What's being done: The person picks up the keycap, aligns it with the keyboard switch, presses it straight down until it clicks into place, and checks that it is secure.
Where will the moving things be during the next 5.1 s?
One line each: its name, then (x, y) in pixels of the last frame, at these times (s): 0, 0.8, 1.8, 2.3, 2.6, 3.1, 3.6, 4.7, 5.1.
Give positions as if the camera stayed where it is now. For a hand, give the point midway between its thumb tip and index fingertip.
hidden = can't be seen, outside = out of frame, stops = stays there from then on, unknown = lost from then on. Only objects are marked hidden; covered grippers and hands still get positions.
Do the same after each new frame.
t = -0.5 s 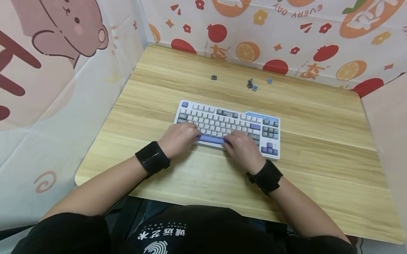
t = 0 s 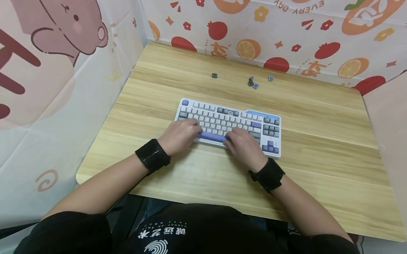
light blue keycap: (256, 85) (256, 85) (256, 85) (256, 85) (256, 85) (252, 83) (243, 115) (251, 140) (265, 145)
left hand: (187, 133) (186, 124) (191, 134) (191, 135) (191, 136) (190, 138) (230, 115) (236, 139) (219, 128)
right hand: (214, 141) (216, 138) (218, 140) (222, 128) (242, 88) (235, 90) (232, 114) (237, 141) (252, 148)

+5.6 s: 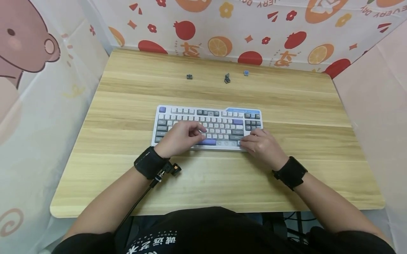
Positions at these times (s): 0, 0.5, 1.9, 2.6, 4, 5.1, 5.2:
light blue keycap: (246, 73) (246, 73) (237, 94) (219, 126) (219, 143) stops
left hand: (195, 136) (193, 137) (181, 145) (209, 128) (186, 131) (188, 154) (189, 155)
right hand: (230, 146) (232, 148) (225, 93) (210, 124) (208, 146) (216, 95) (217, 87)

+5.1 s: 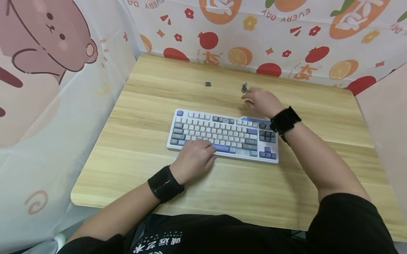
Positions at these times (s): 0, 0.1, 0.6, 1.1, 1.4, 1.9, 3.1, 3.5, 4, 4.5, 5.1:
dark gray keycap: (244, 90) (244, 90) (247, 101) (238, 103) (231, 123) (231, 132) (247, 150) (247, 151) stops
left hand: (203, 156) (204, 157) (203, 159) (208, 145) (212, 125) (217, 126) (217, 138) (215, 141) (212, 145) (211, 150) (209, 155)
right hand: (233, 102) (235, 95) (238, 100) (227, 104) (219, 123) (219, 133) (235, 153) (237, 155) (238, 154) (237, 154) (238, 139)

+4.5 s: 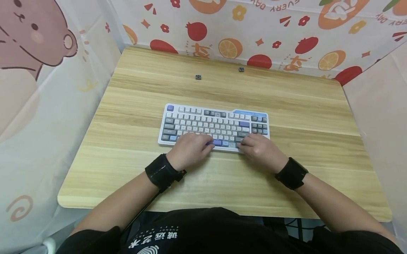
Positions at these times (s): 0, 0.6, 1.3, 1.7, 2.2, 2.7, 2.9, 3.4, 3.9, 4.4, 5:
dark gray keycap: (241, 69) (241, 69) (235, 71) (241, 80) (239, 95) (230, 119) (227, 128) (223, 133) (226, 135) (228, 141) (233, 145)
left hand: (203, 145) (200, 151) (198, 157) (199, 156) (202, 152) (210, 121) (215, 126) (216, 139) (215, 135) (216, 134) (210, 132)
right hand: (229, 149) (230, 133) (225, 74) (230, 84) (226, 93) (218, 118) (217, 125) (212, 127) (214, 135) (218, 142) (222, 147)

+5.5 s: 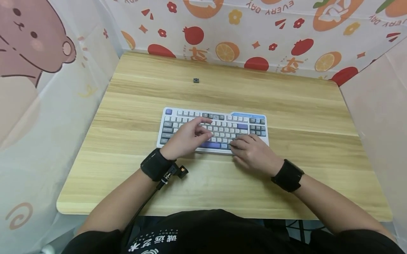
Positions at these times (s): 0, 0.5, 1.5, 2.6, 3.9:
dark gray keycap: (196, 80) (196, 80) (203, 94) (197, 126) (171, 142)
left hand: (201, 130) (194, 155) (190, 158) (188, 129) (167, 150)
right hand: (221, 154) (207, 116) (191, 95) (187, 126) (195, 137)

